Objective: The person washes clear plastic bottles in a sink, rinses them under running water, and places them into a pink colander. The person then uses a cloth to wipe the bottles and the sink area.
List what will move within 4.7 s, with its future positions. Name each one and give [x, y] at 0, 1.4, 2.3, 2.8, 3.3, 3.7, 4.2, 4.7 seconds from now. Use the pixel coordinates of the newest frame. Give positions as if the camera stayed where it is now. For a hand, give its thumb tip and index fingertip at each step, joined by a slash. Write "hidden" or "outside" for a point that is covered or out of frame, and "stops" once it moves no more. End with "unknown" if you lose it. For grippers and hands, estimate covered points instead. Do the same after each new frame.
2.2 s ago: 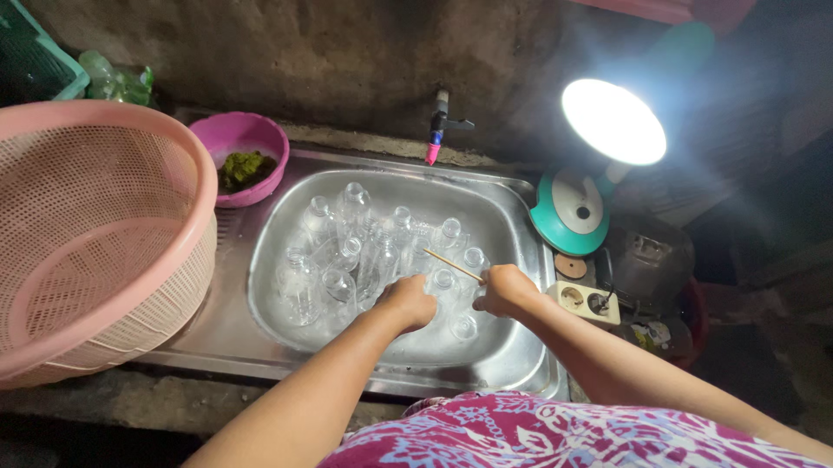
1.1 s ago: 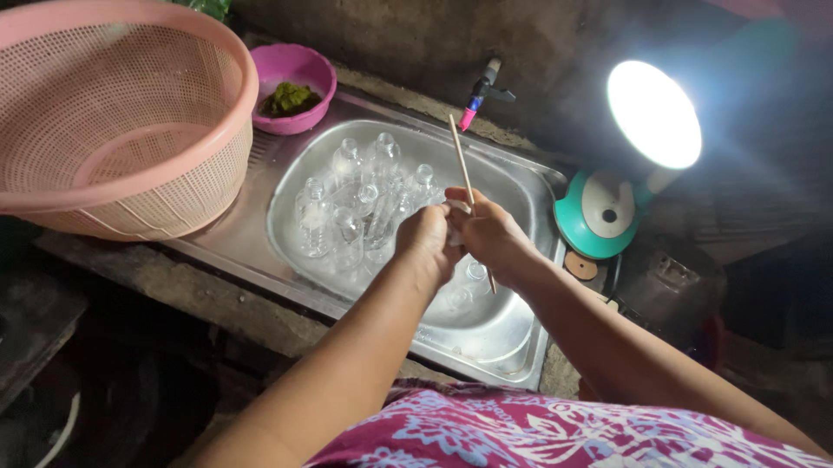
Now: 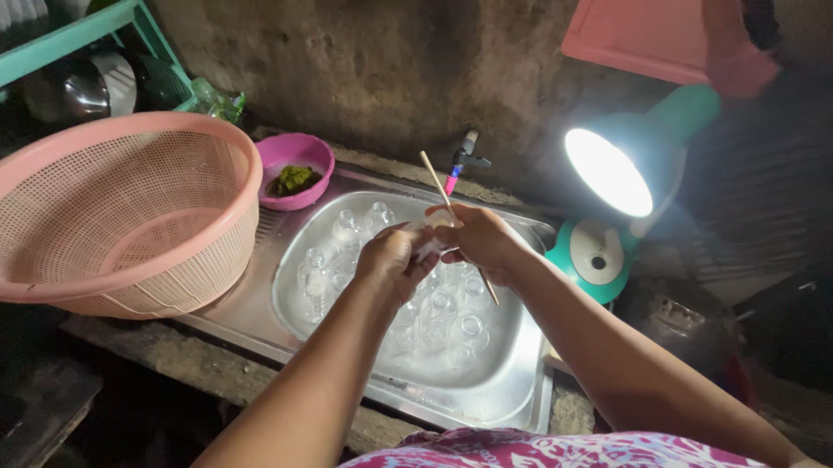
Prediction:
thin wooden stick: [458, 226] [337, 204] [241, 183] [242, 199] [228, 167] [190, 133] [327, 260] [213, 337]
small white cloth: [431, 235] [322, 203] [218, 186] [217, 200] [206, 167] [189, 163] [317, 258] [247, 305]
left hand: [426, 228]/[426, 222] [313, 187]/[333, 197] [233, 266]/[226, 271] [254, 269]/[250, 275] [195, 147]/[207, 156] [187, 148]/[199, 152] [140, 158]/[123, 172] [85, 174]/[62, 158]
right hand: [436, 232]/[426, 218] [306, 193]/[318, 195] [210, 182]/[224, 178] [210, 193]/[226, 195] [195, 157]/[212, 154] [177, 157]/[188, 130] [315, 237]/[316, 243] [235, 274]/[254, 277]

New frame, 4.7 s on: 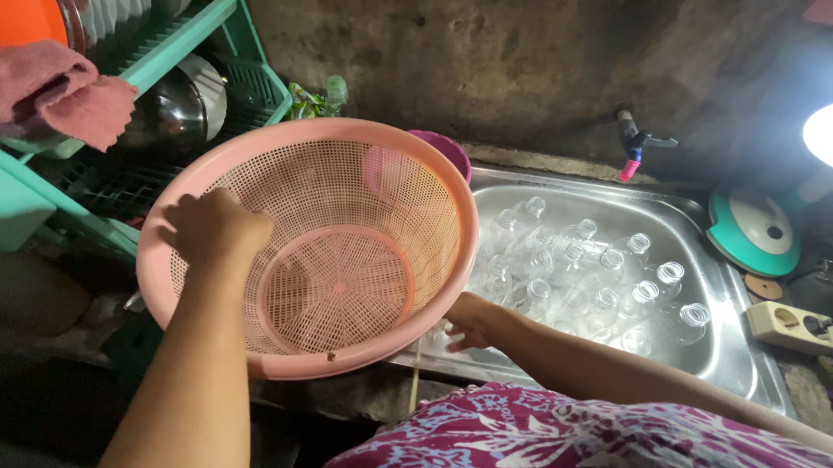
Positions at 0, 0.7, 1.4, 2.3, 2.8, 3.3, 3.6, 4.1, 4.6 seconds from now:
pink plastic colander: [310, 250] [319, 251] [337, 242] [306, 262] [294, 262] [299, 263] [301, 261] [330, 245] [346, 250]
clear plastic bottle: hidden [491, 296] [555, 173] [369, 342] [387, 333] stops
clear plastic bottle: hidden hidden hidden hidden hidden [519, 311] [531, 299] [355, 258] [372, 302]
left hand: [262, 221]/[224, 204] [163, 247]/[151, 243] [193, 192]/[171, 174] [134, 229]/[91, 209] [128, 256]/[79, 234] [140, 247]/[92, 227] [145, 236]/[97, 212] [205, 188]/[166, 133] [215, 195]/[192, 123]
right hand: [423, 305]/[428, 302] [486, 269]/[493, 253] [577, 125]/[609, 90] [430, 283]/[418, 251] [473, 227]/[471, 222] [513, 314]/[516, 294] [524, 282]/[520, 274] [377, 270]/[378, 234] [410, 325]/[409, 297]

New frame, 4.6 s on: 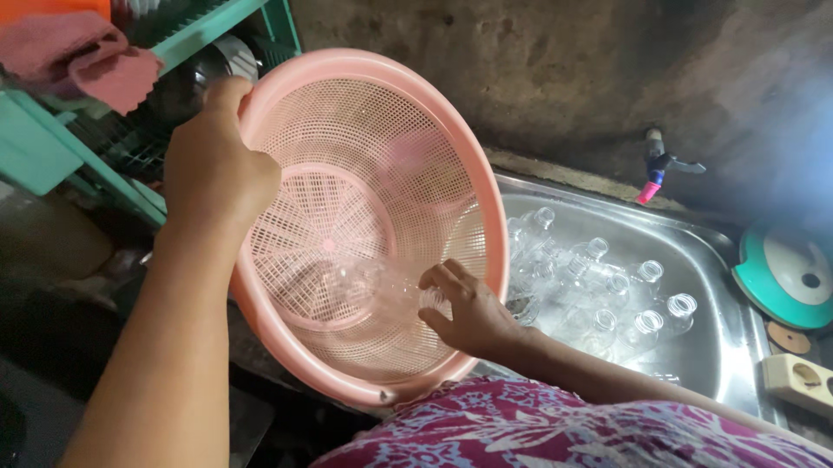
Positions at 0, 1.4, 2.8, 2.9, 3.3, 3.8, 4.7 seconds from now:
pink plastic colander: [371, 227] [328, 218] [332, 206] [332, 205] [328, 202] [323, 201] [329, 210]
clear plastic bottle: [388, 289] [387, 308] stops
clear plastic bottle: hidden hidden [511, 288] [511, 288] [502, 287] [499, 287] [416, 227]
left hand: [256, 158]/[245, 87] [424, 386]/[412, 338] [417, 344]/[410, 325] [418, 345]/[409, 325] [418, 350]/[409, 325] [416, 353]/[407, 326] [418, 360]/[404, 332]
right hand: [423, 315]/[425, 287] [460, 289]/[465, 289] [523, 283]/[528, 253] [520, 286]/[526, 256] [520, 287]/[522, 264] [504, 274]/[504, 258] [456, 227]/[458, 210]

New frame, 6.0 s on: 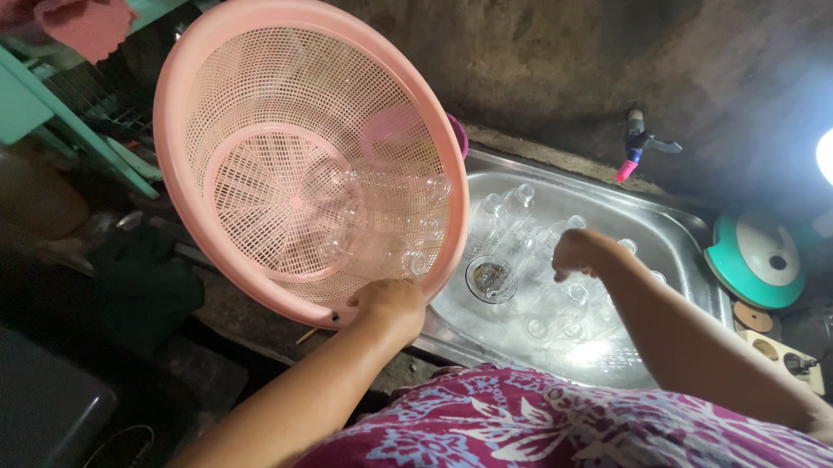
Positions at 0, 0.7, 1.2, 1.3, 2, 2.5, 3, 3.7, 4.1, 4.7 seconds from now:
pink plastic colander: [310, 162] [307, 161] [311, 188] [309, 195] [301, 213] stops
clear plastic bottle: [557, 266] [559, 241] [353, 192] [341, 204] [352, 211] [356, 209] [332, 194] stops
left hand: [403, 314]/[399, 293] [399, 320]/[405, 275] [425, 300]/[430, 266] [430, 293]/[427, 264] [370, 168]/[364, 175] [376, 160]/[371, 178] [388, 139]/[373, 131] [472, 160]/[445, 84] [477, 162]/[450, 93] [500, 159]/[497, 139]
right hand: [559, 278]/[563, 267] [544, 192]/[544, 195] [372, 204]/[372, 174] [364, 212]/[359, 182] [367, 226]/[365, 181] [368, 223]/[374, 169] [376, 185]/[383, 134] [479, 183]/[513, 105] [480, 188]/[507, 116] [528, 183]/[525, 181]

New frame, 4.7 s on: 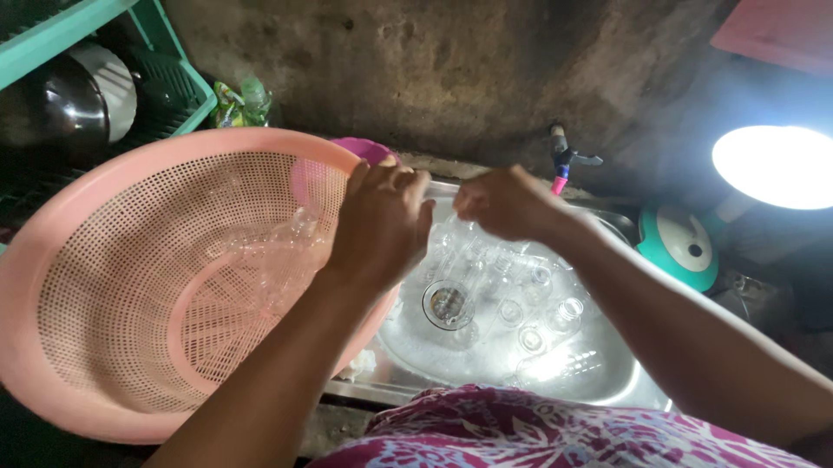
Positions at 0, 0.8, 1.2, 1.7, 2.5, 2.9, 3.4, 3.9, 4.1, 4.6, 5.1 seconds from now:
clear plastic bottle: [436, 254] [451, 258] [457, 264] [458, 271] [466, 247] [471, 215] [440, 161] [316, 131] [264, 159] [198, 246] [202, 275]
clear plastic bottle: [462, 244] [479, 249] [481, 250] [479, 256] [488, 238] [503, 189] [493, 117] [365, 69] [301, 103] [231, 234] [221, 264]
left hand: [431, 202]/[425, 182] [443, 260]/[443, 256] [449, 265]/[448, 263] [451, 272]/[448, 271] [467, 240]/[463, 239] [483, 191]/[478, 188] [436, 107]/[442, 106] [285, 42]/[306, 62] [220, 87]/[237, 104] [179, 185]/[180, 185] [182, 227]/[186, 227]
right hand: [463, 214]/[460, 212] [478, 251]/[475, 224] [473, 250]/[470, 226] [471, 259]/[466, 238] [482, 230]/[478, 214] [503, 194]/[500, 180] [490, 121]/[495, 96] [373, 80]/[373, 33] [313, 110]/[312, 72] [257, 219]/[245, 187] [254, 256]/[236, 229]

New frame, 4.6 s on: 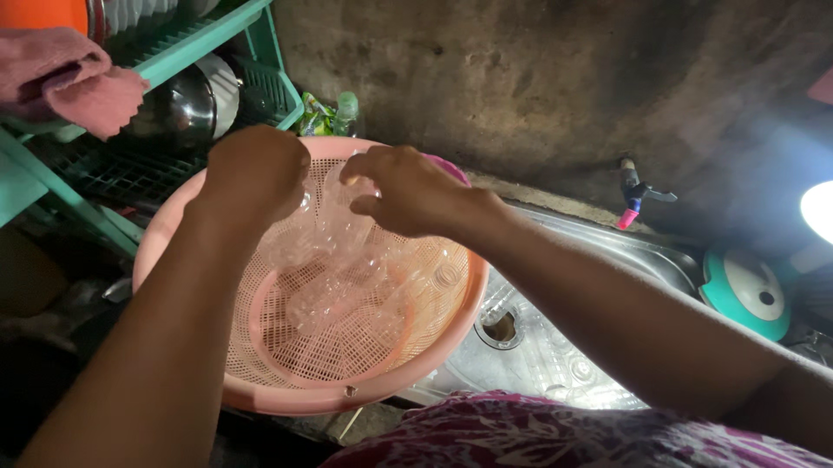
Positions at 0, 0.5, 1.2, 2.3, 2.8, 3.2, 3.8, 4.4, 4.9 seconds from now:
clear plastic bottle: [289, 231] [284, 260] [277, 269] [271, 284] [287, 261] [287, 261] [287, 261] hidden hidden
clear plastic bottle: [346, 214] [323, 243] [298, 252] [302, 278] [324, 254] [324, 254] hidden hidden hidden
left hand: [288, 176]/[288, 176] [279, 213]/[281, 214] [261, 225]/[265, 225] [255, 242]/[262, 238] [273, 213]/[275, 211] [430, 189]/[423, 184] [594, 247]/[597, 235] [589, 276]/[595, 270] [577, 305]/[581, 299]
right hand: [354, 209]/[346, 182] [340, 244]/[327, 219] [320, 233]/[302, 213] [330, 266]/[301, 251] [339, 251]/[314, 232] [445, 210]/[431, 200] [605, 258]/[597, 236] [623, 304]/[616, 281] [608, 323]/[601, 305]

